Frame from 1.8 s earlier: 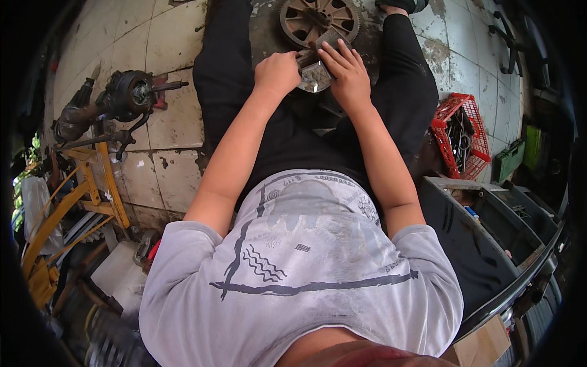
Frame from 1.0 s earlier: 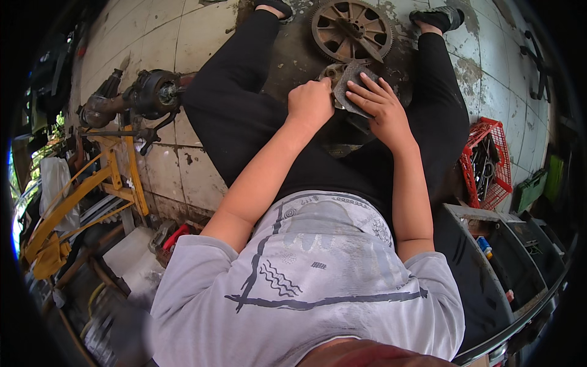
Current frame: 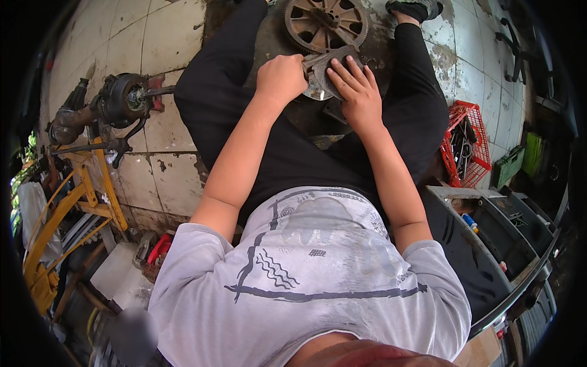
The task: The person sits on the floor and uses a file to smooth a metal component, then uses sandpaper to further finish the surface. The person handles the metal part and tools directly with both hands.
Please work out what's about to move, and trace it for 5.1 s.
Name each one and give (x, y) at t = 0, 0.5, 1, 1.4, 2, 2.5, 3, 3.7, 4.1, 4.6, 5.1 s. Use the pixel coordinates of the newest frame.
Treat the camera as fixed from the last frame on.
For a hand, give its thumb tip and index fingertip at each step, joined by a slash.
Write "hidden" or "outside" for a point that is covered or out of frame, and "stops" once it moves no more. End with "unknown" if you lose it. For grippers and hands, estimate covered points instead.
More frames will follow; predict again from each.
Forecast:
dark gray sandpaper sheet: (338, 68) (343, 55) (331, 54) (343, 52) (323, 61) (329, 57) (328, 57) (332, 58) (350, 54) stops
left hand: (303, 74)/(301, 63) (304, 74)/(300, 72) (306, 83)/(305, 66) (306, 86)/(309, 68) (308, 90)/(311, 69) (309, 89)/(309, 71) (307, 89)/(313, 66) (309, 86)/(316, 62) (308, 89)/(313, 63) (309, 88)/(315, 59) (311, 88)/(315, 64)
right hand: (341, 91)/(325, 73) (345, 77)/(333, 56) (332, 81)/(318, 61) (338, 78)/(324, 58) (331, 85)/(314, 68) (333, 87)/(316, 72) (330, 91)/(313, 76) (337, 86)/(319, 70) (346, 77)/(334, 57) stops

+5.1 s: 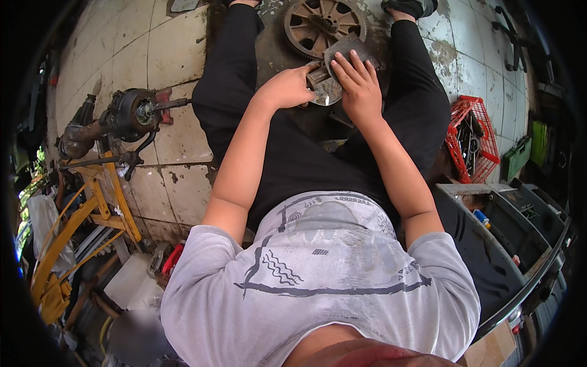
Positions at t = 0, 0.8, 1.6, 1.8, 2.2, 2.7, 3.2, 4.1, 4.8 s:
dark gray sandpaper sheet: (348, 56) (328, 67) (330, 66) (328, 68) (346, 59) (348, 58) (341, 58) (337, 59) (330, 66)
right hand: (346, 80)/(332, 61) (331, 96)/(313, 83) (336, 93)/(318, 78) (331, 97)/(313, 84) (344, 83)/(330, 66) (345, 82)/(332, 64) (340, 86)/(325, 70) (339, 87)/(324, 70) (336, 91)/(319, 78)

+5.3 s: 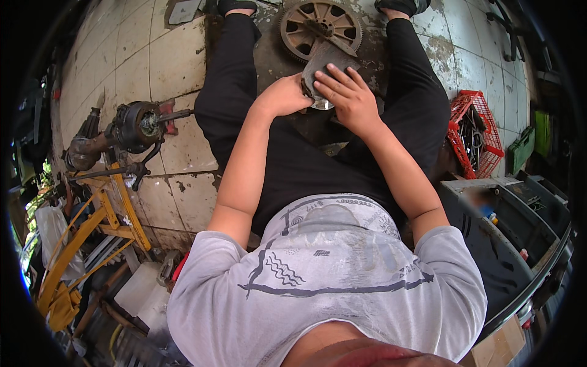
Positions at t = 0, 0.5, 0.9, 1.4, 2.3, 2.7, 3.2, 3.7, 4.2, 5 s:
dark gray sandpaper sheet: (327, 67) (325, 71) (330, 62) (328, 65) (338, 61) (324, 72) (324, 70) (326, 65) (324, 64) (328, 67)

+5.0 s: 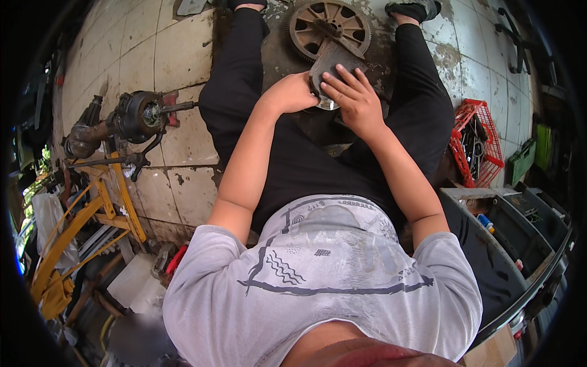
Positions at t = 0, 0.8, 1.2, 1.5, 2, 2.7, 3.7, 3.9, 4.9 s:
dark gray sandpaper sheet: (336, 68) (329, 72) (349, 61) (348, 61) (346, 62) (332, 74) (339, 63) stops
right hand: (341, 98)/(323, 86) (335, 103)/(317, 93) (347, 90)/(331, 76) (343, 93)/(327, 79) (347, 92)/(330, 79) (342, 96)/(324, 84) (344, 92)/(327, 79) (344, 92)/(328, 79) (342, 95)/(325, 84)

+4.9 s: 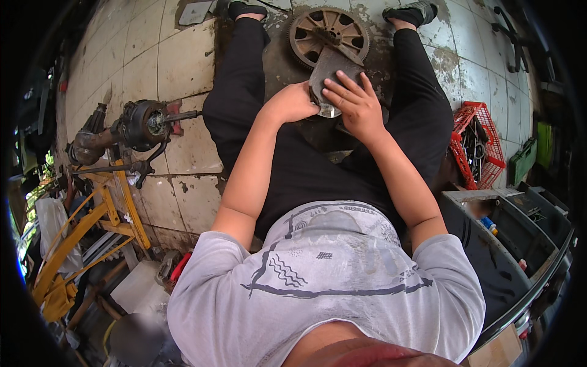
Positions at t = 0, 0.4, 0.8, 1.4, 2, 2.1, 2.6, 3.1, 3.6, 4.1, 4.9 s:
dark gray sandpaper sheet: (335, 72) (338, 69) (332, 78) (342, 69) (343, 69) (328, 83) (330, 79) (338, 70) (345, 66) (334, 71) (328, 81)

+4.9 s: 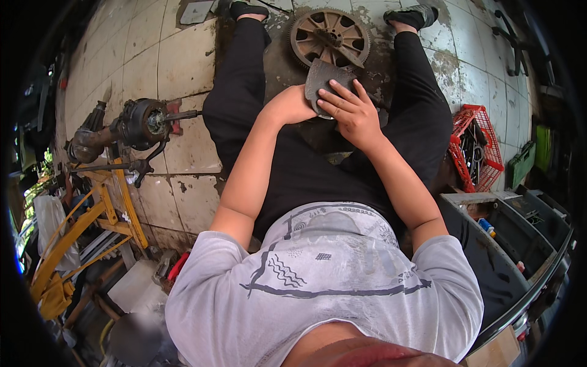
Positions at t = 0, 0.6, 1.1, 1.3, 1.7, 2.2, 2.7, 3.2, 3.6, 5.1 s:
dark gray sandpaper sheet: (328, 83) (336, 73) (329, 81) (333, 76) (337, 71) (328, 81) (331, 79) (331, 79) (342, 71) (332, 79)

